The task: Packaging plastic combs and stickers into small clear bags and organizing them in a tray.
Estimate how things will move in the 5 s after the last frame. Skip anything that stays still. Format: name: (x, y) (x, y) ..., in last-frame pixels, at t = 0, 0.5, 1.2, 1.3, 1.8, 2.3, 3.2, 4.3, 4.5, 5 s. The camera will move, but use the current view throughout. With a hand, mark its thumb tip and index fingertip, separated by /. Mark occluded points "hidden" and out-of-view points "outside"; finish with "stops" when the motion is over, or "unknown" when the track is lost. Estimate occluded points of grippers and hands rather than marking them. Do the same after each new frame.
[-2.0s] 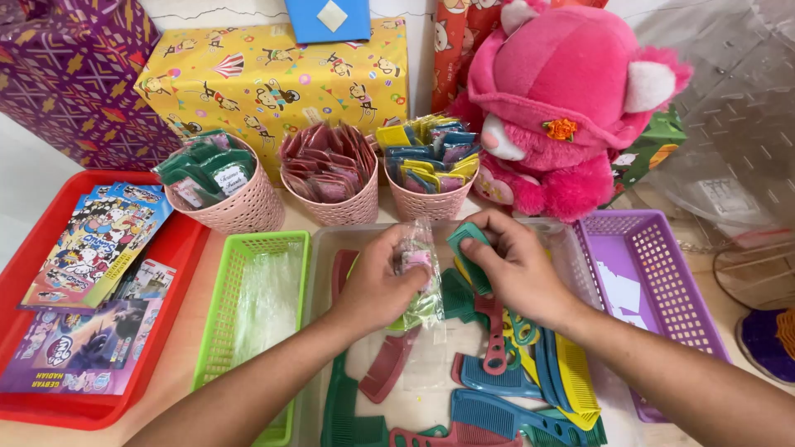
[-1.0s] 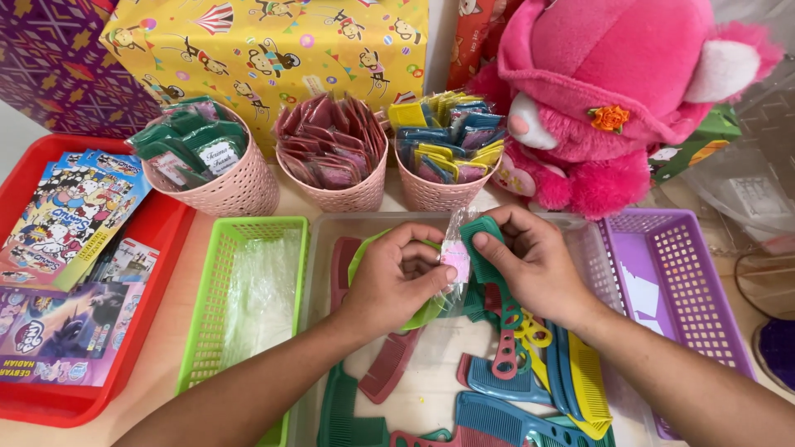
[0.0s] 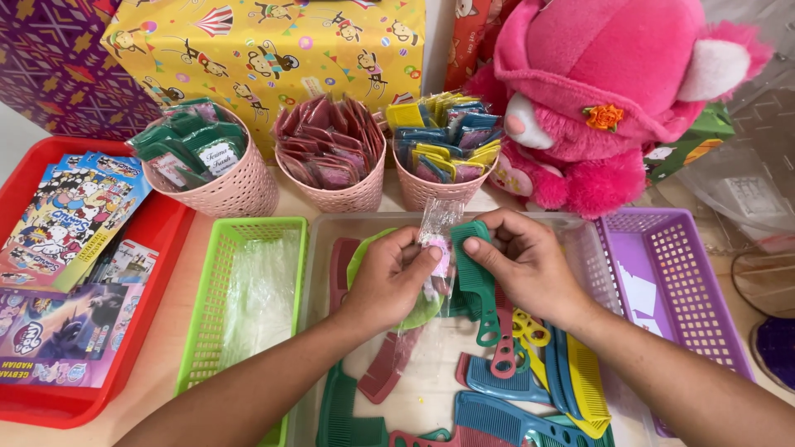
green plastic comb: (477, 279) (469, 290) (458, 275) (457, 276) (466, 269) (466, 255) (464, 259) (473, 257) (477, 255) (479, 254)
small clear bag with pink sticker: (430, 273) (434, 270) (417, 259) (418, 260) (419, 258) (421, 264) stops
left hand: (439, 250)/(446, 245) (444, 257)/(451, 262) (422, 236)/(425, 246) (419, 237)/(424, 246) (416, 234)/(426, 252) (430, 245)/(437, 245) (434, 251)/(434, 260) (433, 257)/(442, 250) (433, 251)/(441, 253) (432, 247)/(434, 259)
right hand: (467, 240)/(468, 233) (456, 265)/(475, 241) (458, 265)/(456, 249) (461, 264)/(457, 250) (471, 261)/(465, 252) (473, 248)/(462, 229) (474, 261)/(466, 247) (454, 277)/(456, 233) (458, 271)/(457, 234) (482, 248)/(458, 268)

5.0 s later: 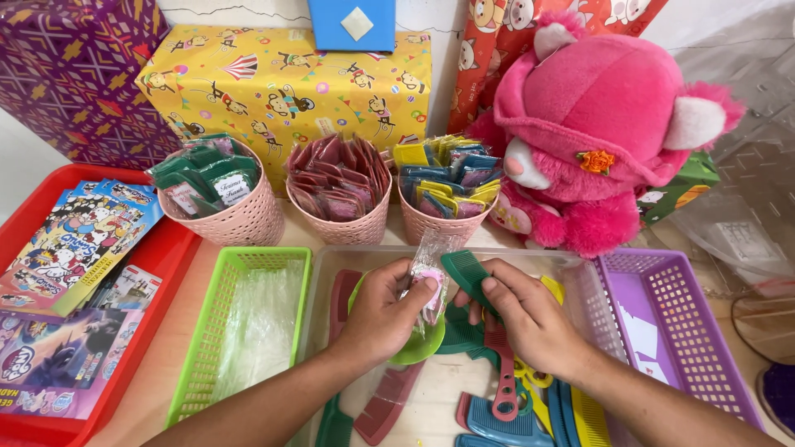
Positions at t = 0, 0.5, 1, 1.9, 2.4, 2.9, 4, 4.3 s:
green plastic comb: (482, 286) (484, 283) (479, 289) (476, 307) (461, 291) (459, 289) (487, 276) (483, 280)
left hand: (435, 278)/(437, 291) (437, 278)/(440, 289) (436, 279)/(435, 294) (424, 269)/(422, 288) (421, 270)/(429, 274) (438, 284)/(441, 286) (438, 280)/(439, 288) (438, 280)/(443, 283)
right hand: (485, 280)/(461, 299) (475, 287)/(469, 290) (474, 293)/(480, 275) (508, 297)/(478, 273) (470, 296)/(469, 293) (473, 296)/(474, 272) (479, 289)/(468, 284) (477, 297)/(472, 269)

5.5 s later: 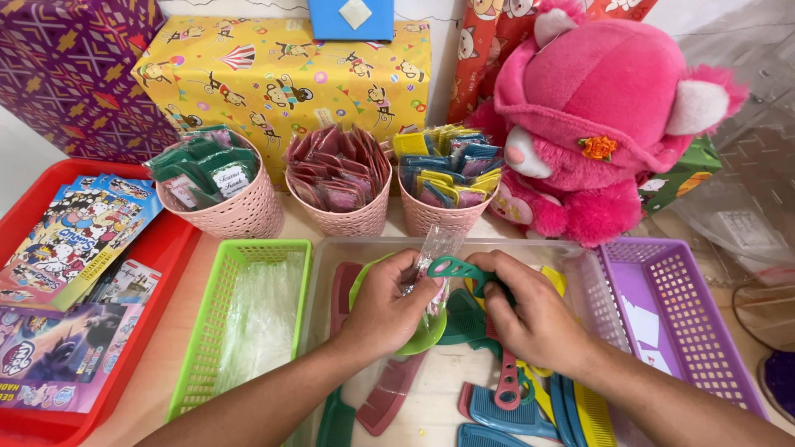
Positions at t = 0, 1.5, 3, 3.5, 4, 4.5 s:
green plastic comb: (482, 276) (496, 267) (525, 225) (530, 223) (527, 224) (514, 229)
small clear bag with pink sticker: (426, 291) (428, 291) (438, 314) stops
left hand: (439, 279)/(436, 285) (439, 277)/(445, 273) (450, 286)/(452, 291) (444, 281)/(446, 288) (448, 285)/(449, 295) (452, 287)/(450, 297)
right hand: (492, 289)/(463, 269) (487, 269)/(489, 264) (529, 229)/(532, 219) (536, 224)/(540, 218) (531, 228)/(535, 221) (514, 233)/(521, 227)

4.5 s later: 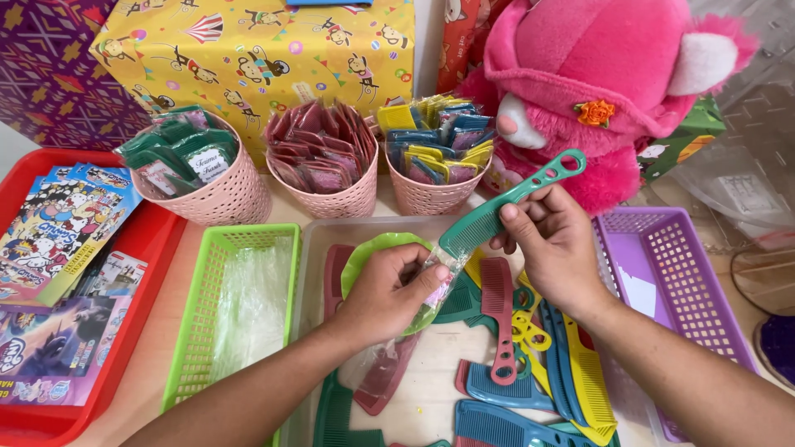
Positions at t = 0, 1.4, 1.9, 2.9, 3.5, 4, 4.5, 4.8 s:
green plastic comb: (507, 205) (486, 222) (489, 222) (459, 241) (454, 258) (461, 251) (452, 270) (456, 276)
small clear bag with pink sticker: (430, 296) (432, 294) (431, 294) (432, 284) (433, 282) (440, 284) (442, 284) (452, 284)
left hand: (444, 267)/(442, 277) (448, 287)/(446, 284) (454, 292)/(445, 254) (448, 287)/(443, 247) (447, 292)/(451, 260) (450, 295)/(454, 263) (449, 281)/(449, 262) (451, 277)/(456, 267)
right hand: (507, 209)/(514, 202) (487, 226)/(495, 221) (488, 223)/(496, 222) (472, 244)/(499, 172) (492, 222)/(494, 194) (503, 211)/(508, 187) (495, 215)/(492, 204) (500, 207)/(497, 198)

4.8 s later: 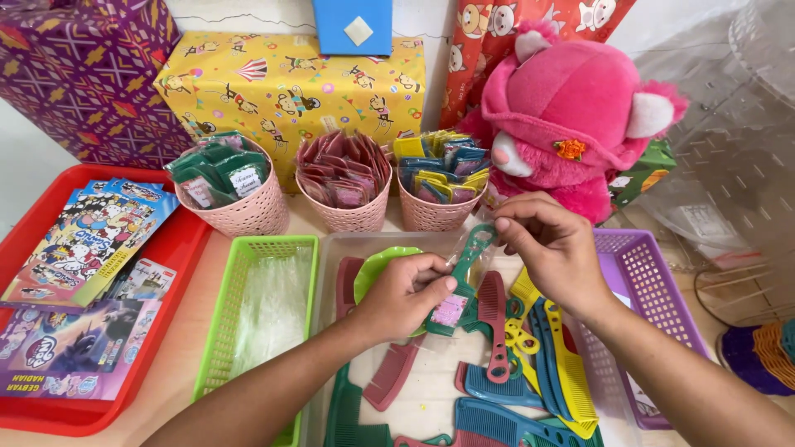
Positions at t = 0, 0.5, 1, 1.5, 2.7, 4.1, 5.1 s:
green plastic comb: (458, 281) (452, 288) (447, 281) (445, 296) (454, 291) (440, 303) (424, 300)
small clear bag with pink sticker: (455, 288) (454, 281) (449, 268) (448, 280) (454, 283) (441, 294) (427, 293)
left hand: (453, 283)/(457, 276) (457, 263)/(459, 255) (452, 232)/(456, 233) (442, 233)/(446, 240) (467, 226)/(463, 249) (445, 246)/(444, 238) (441, 250)/(442, 250)
right hand: (496, 222)/(494, 215) (489, 215)/(484, 202) (477, 220)/(472, 218) (465, 240)/(461, 240) (461, 243)/(458, 243) (444, 253)/(443, 228) (452, 255)/(454, 242)

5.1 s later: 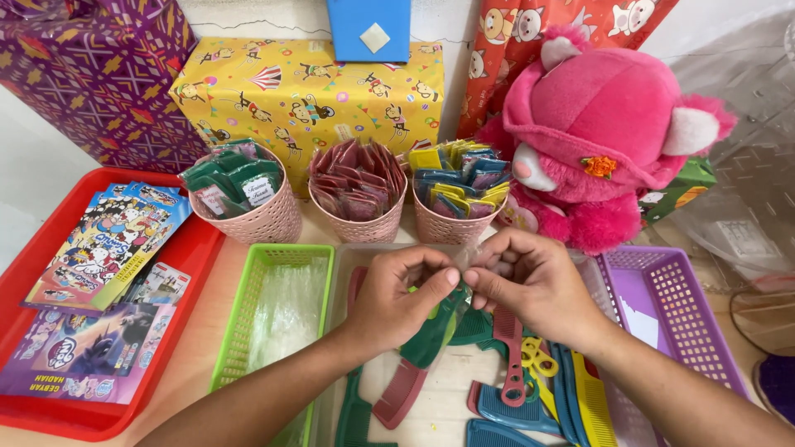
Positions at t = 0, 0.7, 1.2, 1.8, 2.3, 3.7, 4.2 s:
green plastic comb: (437, 325) (413, 341) (409, 342) (408, 346) (404, 336) (438, 339) (422, 345)
small clear bag with pink sticker: (441, 318) (420, 334) (414, 338) (413, 341) (408, 334) (438, 339) (422, 345)
left hand: (457, 274)/(458, 272) (458, 280)/(454, 288) (463, 290)/(464, 297) (461, 281)/(460, 294) (463, 286)/(460, 309) (455, 283)/(468, 291) (472, 314)/(465, 320)
right hand: (469, 278)/(471, 265) (472, 293)/(454, 275) (477, 304)/(464, 294) (476, 280)/(471, 277) (483, 296)/(470, 280) (489, 297)/(474, 288) (488, 311)/(472, 294)

